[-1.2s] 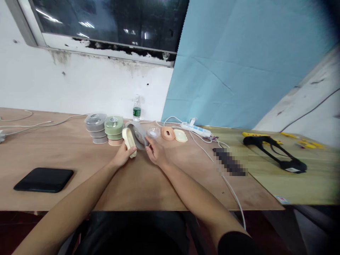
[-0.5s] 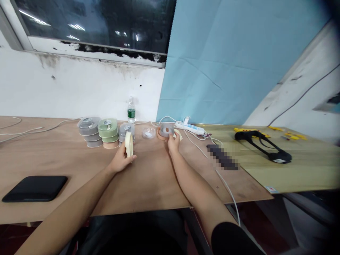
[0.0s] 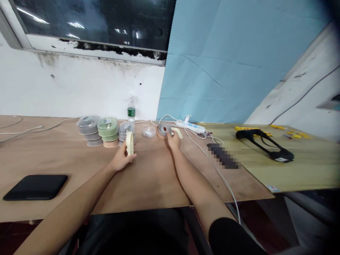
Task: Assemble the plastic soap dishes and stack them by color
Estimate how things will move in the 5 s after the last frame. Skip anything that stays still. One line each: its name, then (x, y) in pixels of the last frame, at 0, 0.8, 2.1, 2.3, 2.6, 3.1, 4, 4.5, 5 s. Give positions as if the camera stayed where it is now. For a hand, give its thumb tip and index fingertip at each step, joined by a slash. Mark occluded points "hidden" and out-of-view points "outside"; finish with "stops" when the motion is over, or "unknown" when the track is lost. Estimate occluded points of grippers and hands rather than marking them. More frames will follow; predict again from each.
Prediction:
cream soap dish base: (130, 143) (130, 143) (131, 144) (131, 144) (131, 144) (127, 145) (190, 127) (176, 132) (176, 132)
left hand: (136, 155)/(134, 143) (136, 154)/(133, 142) (136, 155)/(134, 141) (136, 155)/(133, 141) (136, 155)/(133, 141) (132, 149)/(132, 142) (129, 147)/(126, 134) stops
right hand: (168, 132)/(171, 131) (165, 134)/(166, 131) (167, 134)/(168, 131) (168, 134)/(169, 131) (167, 135)/(169, 131) (158, 135)/(160, 129) (193, 131)/(192, 132) (182, 132)/(185, 133) (180, 133)/(184, 132)

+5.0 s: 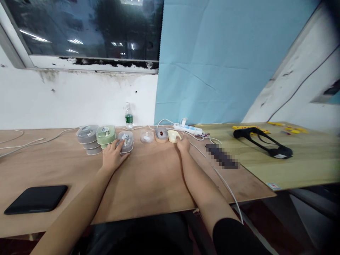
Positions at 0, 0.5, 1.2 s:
gray soap dish with clear lid: (125, 139) (128, 143) (143, 159)
left hand: (128, 152)/(124, 140) (129, 156)/(127, 144) (143, 175)/(143, 153)
right hand: (177, 136)/(181, 135) (176, 139)/(177, 138) (149, 146)/(148, 142)

